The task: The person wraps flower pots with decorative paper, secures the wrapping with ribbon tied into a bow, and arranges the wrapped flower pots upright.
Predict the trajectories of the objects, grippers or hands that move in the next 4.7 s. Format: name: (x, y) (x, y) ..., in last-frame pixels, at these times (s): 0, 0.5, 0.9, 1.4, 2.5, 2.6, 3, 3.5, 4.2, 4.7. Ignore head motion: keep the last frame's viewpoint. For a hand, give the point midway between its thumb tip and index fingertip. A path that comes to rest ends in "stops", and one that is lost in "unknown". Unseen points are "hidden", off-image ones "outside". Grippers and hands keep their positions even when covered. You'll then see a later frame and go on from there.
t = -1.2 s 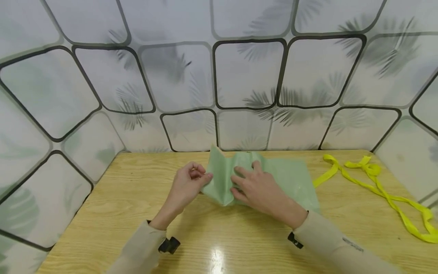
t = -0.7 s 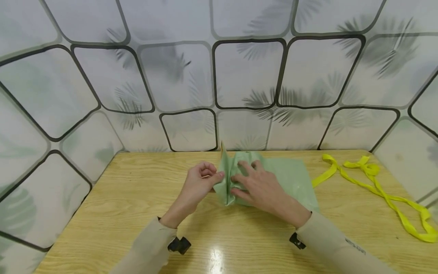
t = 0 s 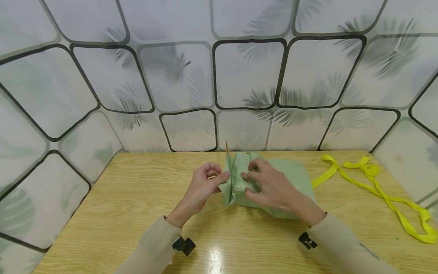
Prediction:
left hand: (225, 173) (229, 175) (234, 171) (239, 174) (247, 185) (248, 186) (243, 186) (243, 189) stops
right hand: (243, 183) (246, 186) (247, 186) (251, 182) (253, 177) (251, 179) (250, 185) (250, 185) (251, 188) (272, 181)

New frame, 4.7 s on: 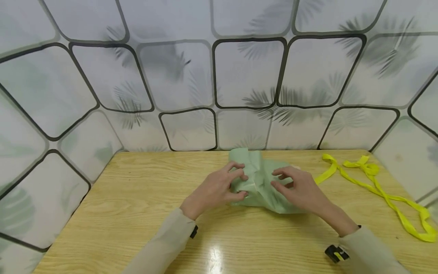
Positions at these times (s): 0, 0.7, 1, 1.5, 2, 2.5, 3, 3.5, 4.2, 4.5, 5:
flower pot wrapped in green paper: (259, 180) (262, 180) (262, 180) (262, 180) (263, 180) (263, 180) (262, 178) (261, 177) (258, 178) (255, 178) (246, 178)
right hand: (272, 180) (300, 180) (299, 185) (303, 184) (304, 187) (300, 181) (292, 170) (287, 180) (274, 187) (271, 182) (256, 175)

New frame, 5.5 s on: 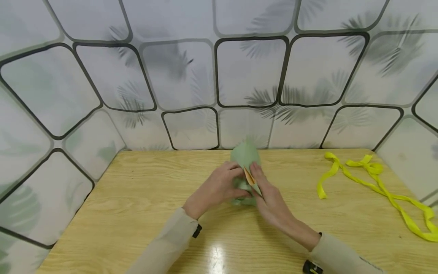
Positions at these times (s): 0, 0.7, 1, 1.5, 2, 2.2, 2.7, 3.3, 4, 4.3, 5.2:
left hand: (250, 189) (242, 169) (240, 172) (239, 173) (238, 173) (240, 168) (242, 169) (245, 184) (244, 183) (243, 183) (243, 194)
right hand: (252, 175) (251, 179) (250, 180) (251, 175) (247, 184) (246, 184) (248, 190) (248, 190) (254, 190) stops

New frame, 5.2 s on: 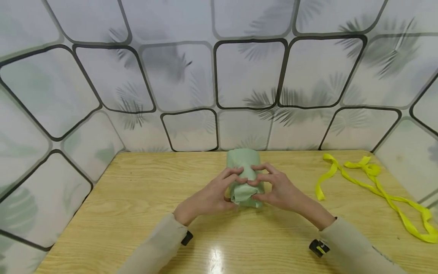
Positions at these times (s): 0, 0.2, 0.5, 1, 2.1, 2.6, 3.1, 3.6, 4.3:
flower pot wrapped in green paper: (244, 177) (245, 178) (245, 177) (245, 177) (243, 186) stops
yellow ribbon: (380, 189) (380, 189) (380, 189) (380, 189) (380, 189) (380, 189) (369, 172) (369, 172) (360, 168)
left hand: (242, 195) (243, 193) (244, 192) (246, 191) (245, 202) stops
right hand: (251, 192) (251, 192) (251, 191) (249, 189) (250, 202) (297, 190) (319, 182) (306, 171) (274, 147)

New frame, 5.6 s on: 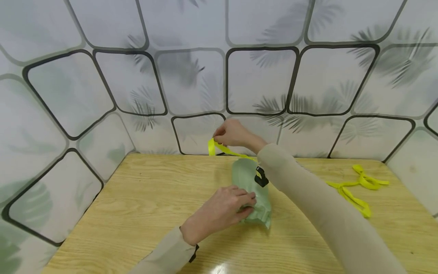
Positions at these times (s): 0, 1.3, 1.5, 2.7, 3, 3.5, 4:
yellow ribbon: (337, 185) (329, 181) (329, 181) (329, 181) (329, 181) (329, 181) (316, 179)
left hand: (254, 207) (252, 209) (252, 209) (249, 211) (249, 211) (241, 197) (217, 180)
right hand: (214, 140) (249, 163) (258, 180) (253, 208) (249, 203) stops

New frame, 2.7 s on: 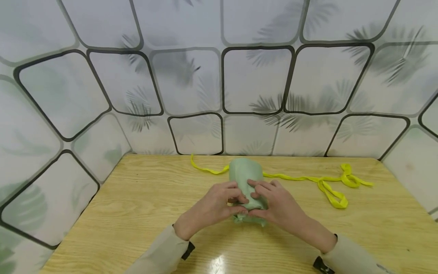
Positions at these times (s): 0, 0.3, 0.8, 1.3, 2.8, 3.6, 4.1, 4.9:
yellow ribbon: (312, 179) (312, 179) (312, 179) (312, 178) (297, 178) (282, 177) (277, 176) (268, 174)
left hand: (246, 210) (246, 210) (238, 197) (214, 180) (190, 182) (178, 187) (170, 186) (158, 186)

